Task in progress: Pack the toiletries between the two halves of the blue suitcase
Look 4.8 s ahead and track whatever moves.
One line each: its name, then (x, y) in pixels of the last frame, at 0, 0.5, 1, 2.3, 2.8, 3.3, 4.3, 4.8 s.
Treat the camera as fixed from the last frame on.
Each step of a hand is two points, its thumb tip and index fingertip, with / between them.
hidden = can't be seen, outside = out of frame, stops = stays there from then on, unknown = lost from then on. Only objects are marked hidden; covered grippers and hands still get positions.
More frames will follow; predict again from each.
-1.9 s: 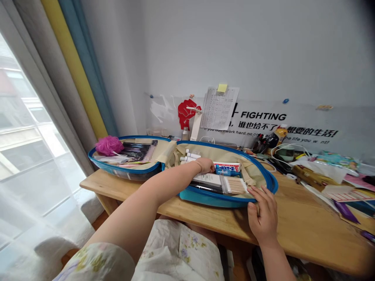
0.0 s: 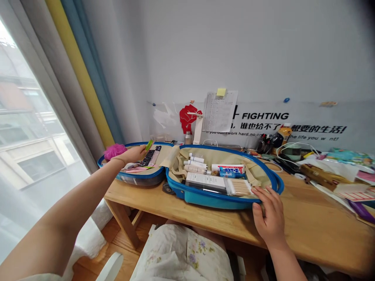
slim green and pink packet: (149, 146) (200, 171) stops
slim green and pink packet: hidden hidden hidden (149, 153) (204, 167) (203, 170) (196, 169) (196, 169)
slim green and pink packet: hidden hidden hidden hidden hidden hidden (141, 168) (160, 145)
left hand: (149, 152)/(148, 154) (197, 171)/(199, 168) (190, 159)/(194, 156) (150, 152)/(148, 156) (195, 168)/(199, 165) (195, 170)/(198, 169) (151, 168)/(148, 166) (161, 145)/(159, 145)

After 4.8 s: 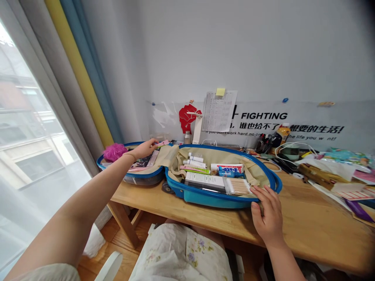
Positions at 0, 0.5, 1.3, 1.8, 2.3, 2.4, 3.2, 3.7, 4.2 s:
slim green and pink packet: (159, 144) (202, 174) (196, 174) stops
pink oval sponge: hidden hidden hidden (138, 169) (159, 174) (164, 175) (204, 185) (199, 183) (199, 183)
left hand: (160, 145)/(159, 145) (198, 175)/(201, 171) (174, 153)/(175, 153) (143, 171)/(142, 170) (178, 154)/(178, 151) (185, 163)/(186, 162) (204, 181)/(199, 187) (170, 153)/(171, 144) (132, 154)/(125, 150)

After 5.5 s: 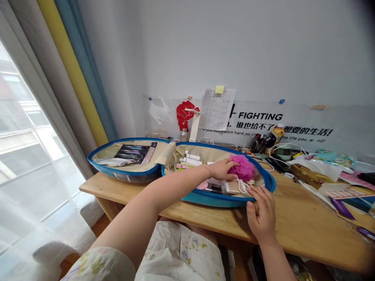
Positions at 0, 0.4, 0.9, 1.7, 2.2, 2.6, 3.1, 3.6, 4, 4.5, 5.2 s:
white soft packet: (114, 162) (114, 162) (128, 149) (153, 125) (219, 161) (213, 164) stops
black toothbrush multipack: (135, 153) (135, 153) (135, 153) (135, 153) (135, 153) (135, 153) (135, 153) (135, 153) (136, 140) (199, 162) (192, 167)
left hand: (236, 178)/(237, 165) (229, 160)/(230, 146) (139, 160)/(132, 153) (153, 127)/(156, 126) (215, 165)/(222, 158) (224, 181)/(222, 170) (161, 147)/(159, 141) (136, 164)/(144, 149) (135, 144)/(136, 141) (179, 157)/(193, 157) (179, 170)/(191, 166)

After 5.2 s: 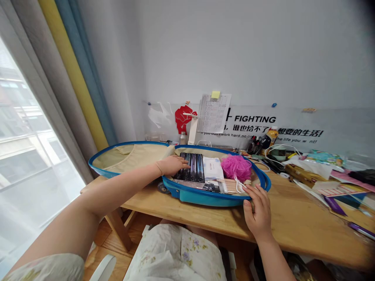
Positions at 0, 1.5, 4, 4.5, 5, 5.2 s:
blue suitcase: (166, 173) (167, 173) (221, 179) stops
black toothbrush multipack: (191, 168) (188, 168) hidden (186, 152) (172, 162) (169, 160)
left hand: (179, 172)/(190, 167) (130, 177)/(133, 175) (154, 176)/(155, 167) stops
right hand: (246, 199)/(242, 188) (218, 194)/(219, 190) unknown

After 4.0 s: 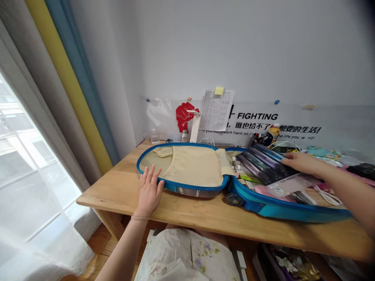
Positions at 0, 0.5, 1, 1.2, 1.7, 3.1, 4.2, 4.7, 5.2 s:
white soft packet: (267, 163) (267, 163) (267, 163) (267, 163) (267, 163) (265, 155) (165, 170) (169, 171) (169, 171)
black toothbrush multipack: hidden (194, 151) (177, 160) (175, 158) (175, 158) (183, 157) stops

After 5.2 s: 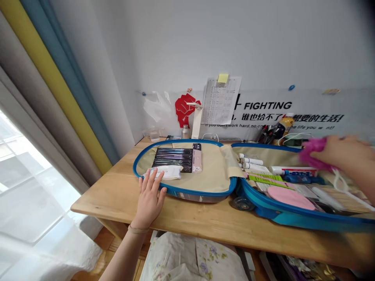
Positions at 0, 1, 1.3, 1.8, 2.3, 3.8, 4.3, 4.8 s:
slim green and pink packet: (267, 180) (267, 180) (267, 180) (267, 180) (267, 180) (267, 180) (274, 179) (238, 143)
slim green and pink packet: (265, 176) (265, 176) (265, 176) (264, 177) (262, 171) (193, 174) stops

